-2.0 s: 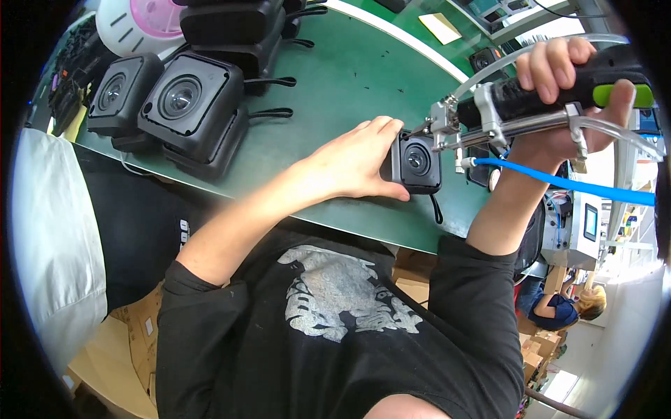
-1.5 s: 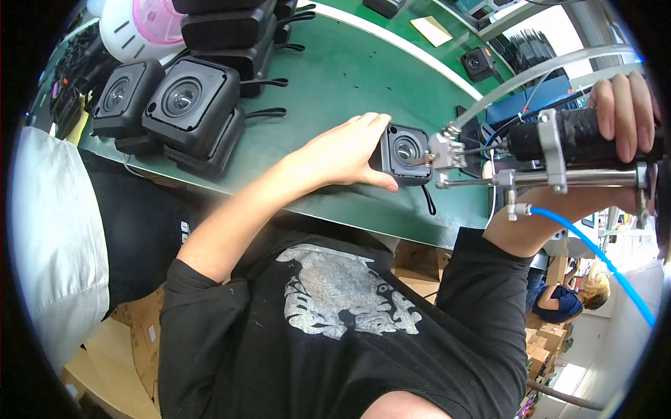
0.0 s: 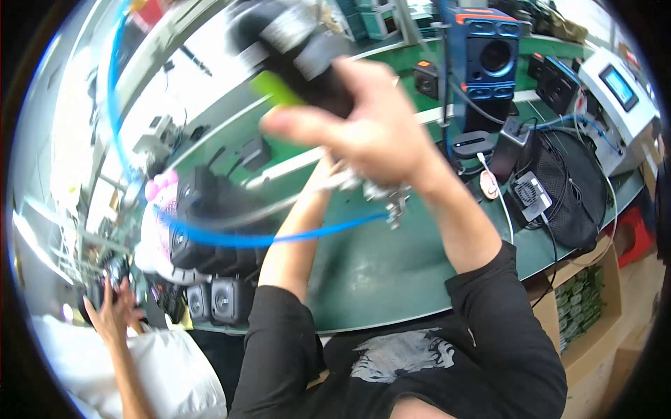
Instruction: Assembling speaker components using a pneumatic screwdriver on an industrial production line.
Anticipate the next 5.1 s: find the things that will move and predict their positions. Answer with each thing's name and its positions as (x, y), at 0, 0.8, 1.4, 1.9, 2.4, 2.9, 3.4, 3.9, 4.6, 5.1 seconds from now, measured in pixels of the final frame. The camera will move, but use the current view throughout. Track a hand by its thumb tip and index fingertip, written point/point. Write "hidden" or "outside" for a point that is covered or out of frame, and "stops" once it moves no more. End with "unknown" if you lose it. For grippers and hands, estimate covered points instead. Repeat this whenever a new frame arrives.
pneumatic screwdriver: (315, 84) (227, 138) (239, 139) (375, 108) (333, 156) (318, 194) (411, 176) (359, 249) (359, 146) (314, 201)
black speaker with strap: (255, 153) (328, 103) (338, 94) (341, 272) (301, 292) (305, 288) (313, 292) (312, 287) (309, 292) (319, 285)
left hand: (389, 128)/(352, 94) (325, 128)/(347, 117) (329, 115)/(330, 78) (366, 289)/(331, 239) (379, 291)/(337, 234) (377, 284)/(349, 240) (382, 280)/(354, 241) (385, 285)/(353, 243) (379, 287)/(349, 235) (386, 287)/(353, 234)
right hand: (273, 129)/(291, 104) (229, 195)/(260, 148) (238, 183)/(269, 142) (340, 54)/(337, 79) (293, 21)/(263, 73) (288, 115)/(273, 150) (586, 52)/(304, 58) (375, 306)/(314, 205) (508, 82)/(291, 25) (241, 104)/(242, 141)

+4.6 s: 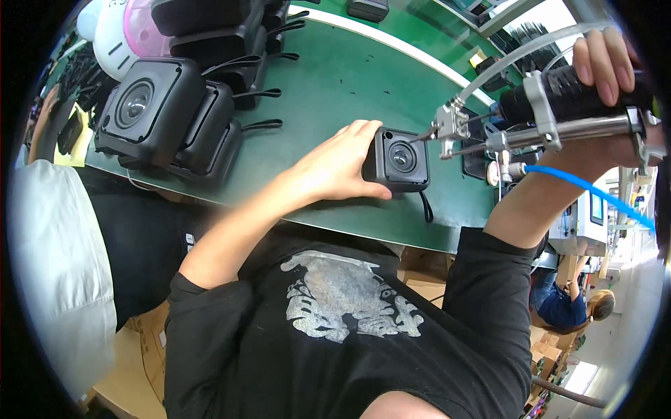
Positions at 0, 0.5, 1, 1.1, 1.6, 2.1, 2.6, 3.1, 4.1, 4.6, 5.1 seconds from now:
pneumatic screwdriver: (556, 100) (511, 90) (569, 127) (572, 147) (523, 152) (585, 111) (561, 49) (564, 3) (559, 37) (567, 90) (541, 83)
black speaker with strap: (397, 160) (407, 162) (405, 162) (405, 162) (405, 161) (405, 163) (448, 59) (455, 45) (486, 62) stops
black speaker with strap: (368, 8) (368, 8) (368, 8) (368, 8) (368, 8) (368, 8) (368, 8) hidden hidden (387, 159) (397, 161)
left hand: (384, 195)/(377, 124) (394, 198)/(386, 125) (392, 194)/(387, 122) (393, 195)/(390, 123) (387, 193)/(385, 126) (392, 196)/(399, 125) (421, 73)/(438, 24) (441, 48)/(436, 10) (400, 49)/(428, 7) (370, 196)/(360, 123) (388, 192)/(394, 122)

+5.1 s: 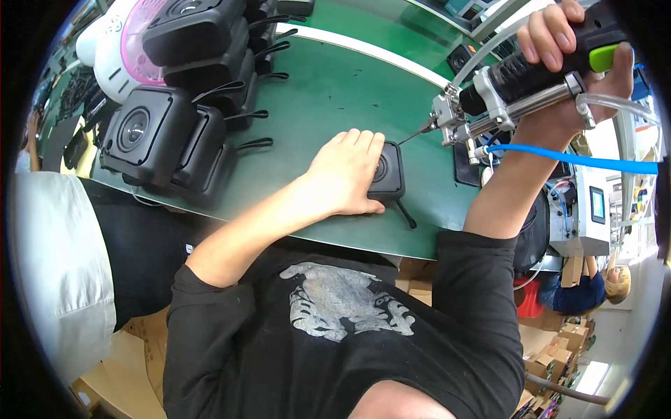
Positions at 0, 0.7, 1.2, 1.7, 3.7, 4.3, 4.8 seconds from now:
pneumatic screwdriver: (519, 81) (520, 64) (536, 69) (515, 76) hidden (462, 88) (547, 121)
left hand: (377, 203)/(380, 133) (374, 200)/(375, 143) (370, 199)/(374, 138) (372, 202)/(377, 139) (377, 197)/(365, 125) (378, 198)/(366, 135) (379, 194)/(370, 133)

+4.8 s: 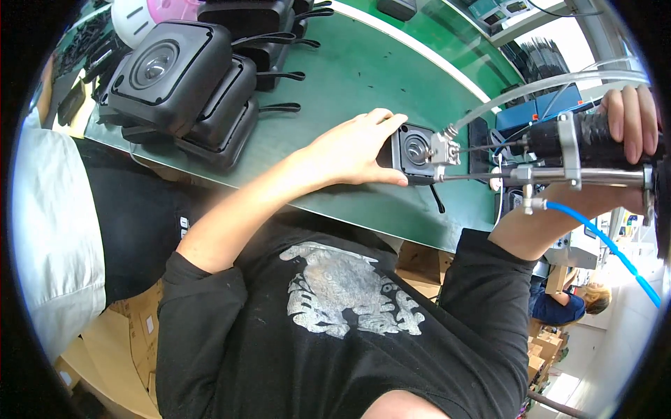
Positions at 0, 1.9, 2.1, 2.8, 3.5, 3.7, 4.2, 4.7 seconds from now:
pneumatic screwdriver: (577, 141) (563, 32) (573, 30) (575, 47) (570, 109) (575, 118) (552, 96) (521, 95)
black speaker with strap: (411, 154) (498, 61) (497, 71) stops
black speaker with strap: (397, 7) (397, 7) (404, 9) (422, 16) (389, 152) (387, 150) (400, 155) (401, 155)
left hand: (402, 181)/(400, 119) (455, 50)/(455, 19) (459, 50)/(449, 23) (420, 19)/(446, 14) (377, 185)/(378, 111) (376, 188)/(371, 105) (385, 183)/(398, 121) (383, 182)/(397, 121)

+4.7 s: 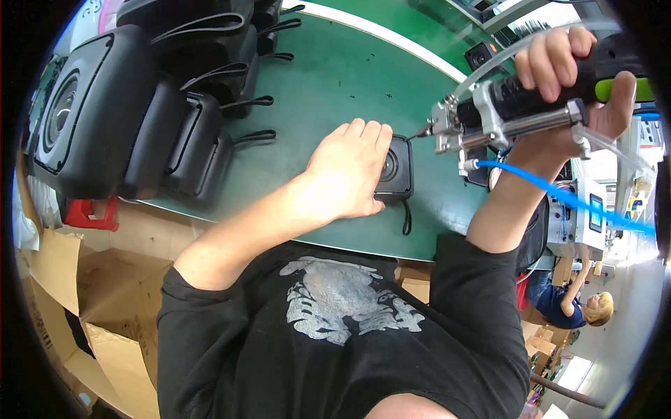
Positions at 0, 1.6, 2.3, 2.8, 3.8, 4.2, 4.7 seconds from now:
pneumatic screwdriver: (519, 102) (580, 130) (501, 96) (576, 169) (599, 122) (585, 95) (596, 55)
black speaker with strap: (390, 168) (395, 169) (392, 168) (392, 170) (409, 169) (457, 51) (472, 49)
black speaker with strap: hidden hidden hidden hidden outside outside (369, 25)
left hand: (373, 197)/(383, 131) (388, 198)/(375, 117) (390, 202)/(374, 129) (390, 203)/(369, 133) (395, 202)/(415, 127) (441, 81)/(448, 28) (442, 87)/(459, 48)

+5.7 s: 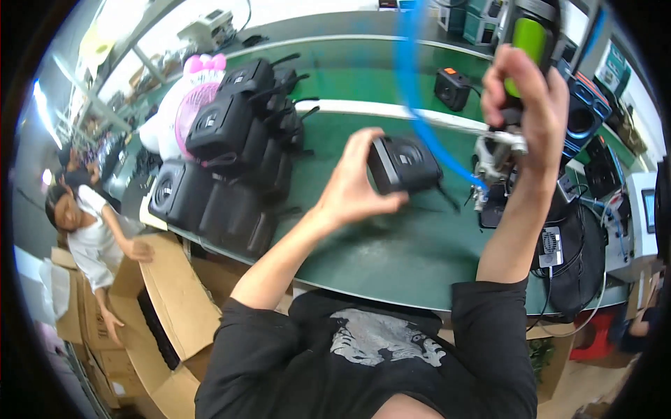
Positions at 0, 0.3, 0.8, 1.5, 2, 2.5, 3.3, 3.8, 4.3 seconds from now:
pneumatic screwdriver: (519, 84) (497, 126) (460, 120) (438, 142) (521, 184) (466, 206) (504, 114) (399, 145) (458, 185)
black speaker with strap: (404, 166) (401, 228) (417, 230) (420, 233) (420, 227) (420, 229) (425, 226) stops
left hand: (399, 194)/(379, 131) (380, 260)/(375, 199) (401, 262)/(390, 196) (396, 260)/(389, 202) (396, 255)/(388, 198) (397, 256)/(389, 201) (398, 258)/(387, 196) stops
right hand: (518, 54)/(495, 65) (581, 50)/(505, 45) (588, 38)/(480, 15) (526, 58)/(451, 69) unknown

